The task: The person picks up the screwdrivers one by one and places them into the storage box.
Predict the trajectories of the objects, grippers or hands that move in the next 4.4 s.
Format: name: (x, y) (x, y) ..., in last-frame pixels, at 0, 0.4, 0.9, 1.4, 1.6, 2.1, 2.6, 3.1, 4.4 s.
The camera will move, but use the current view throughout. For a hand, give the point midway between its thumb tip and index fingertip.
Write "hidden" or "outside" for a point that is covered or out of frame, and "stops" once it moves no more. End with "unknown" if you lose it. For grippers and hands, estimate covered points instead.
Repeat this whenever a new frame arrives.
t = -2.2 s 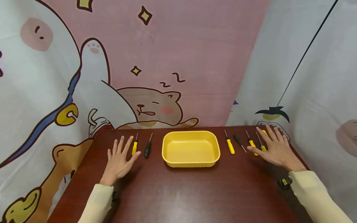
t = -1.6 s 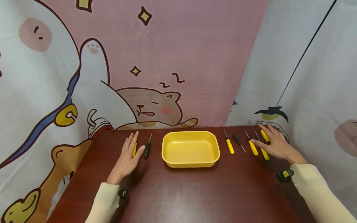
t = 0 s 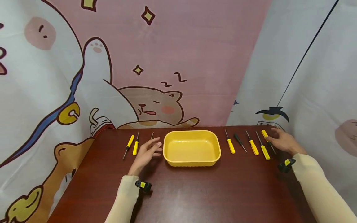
yellow screwdriver with black collar: (268, 139) (268, 139) (268, 138) (267, 138) (267, 138) (267, 136) (265, 134) (261, 132) (249, 131)
right hand: (275, 133) (276, 136) (275, 138) (273, 138) (274, 139) (274, 137) (271, 134) (264, 132) (252, 131)

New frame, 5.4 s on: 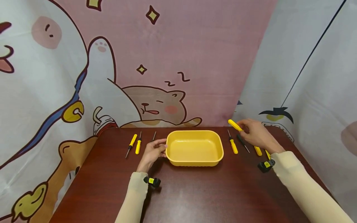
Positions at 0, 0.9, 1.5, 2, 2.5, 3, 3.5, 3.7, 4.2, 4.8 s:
yellow screwdriver with black collar: (240, 129) (225, 132) (215, 134) (204, 133) (197, 132) (190, 134) (184, 140) (183, 142) stops
right hand: (243, 129) (227, 131) (218, 134) (207, 133) (199, 132) (192, 135) (187, 140) (186, 142) stops

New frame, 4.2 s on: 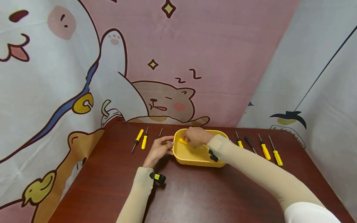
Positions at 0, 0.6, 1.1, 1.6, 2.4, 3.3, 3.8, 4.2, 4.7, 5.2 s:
right hand: (189, 142) (191, 142) (190, 141) (190, 137) (200, 133) (219, 123) (229, 124) (239, 125) (250, 127) (262, 131)

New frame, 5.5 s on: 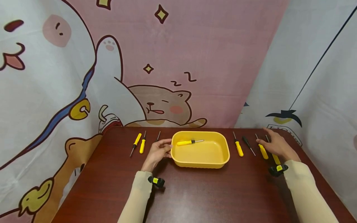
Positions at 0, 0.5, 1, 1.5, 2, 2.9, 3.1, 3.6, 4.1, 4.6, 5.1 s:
long yellow-handled screwdriver: (274, 154) (274, 154) (274, 154) (265, 148) (271, 149) (269, 147) (269, 147) (266, 145) (258, 142) (248, 147) (232, 149)
right hand: (265, 135) (276, 141) (280, 147) (278, 151) (278, 151) (278, 148) (277, 147) (273, 144) (267, 140) (260, 140) (253, 139)

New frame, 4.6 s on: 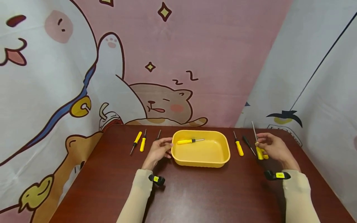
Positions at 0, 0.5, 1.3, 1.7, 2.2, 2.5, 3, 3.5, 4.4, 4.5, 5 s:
long yellow-handled screwdriver: (257, 143) (250, 141) (240, 134) (236, 133) (229, 133) (225, 133) (217, 135) (208, 136) (196, 141) (196, 142) (194, 143)
right hand: (260, 140) (253, 139) (243, 131) (239, 131) (232, 131) (227, 132) (218, 134) (210, 138) (199, 141) (198, 141) (197, 144)

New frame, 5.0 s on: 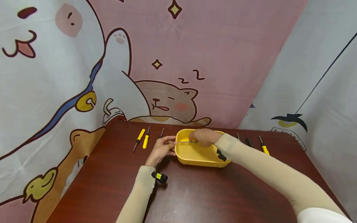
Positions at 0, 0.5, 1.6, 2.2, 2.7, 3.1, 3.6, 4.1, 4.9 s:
right hand: (200, 143) (200, 146) (200, 144) (199, 139) (199, 138) (204, 135) (216, 130) (230, 127) (247, 122)

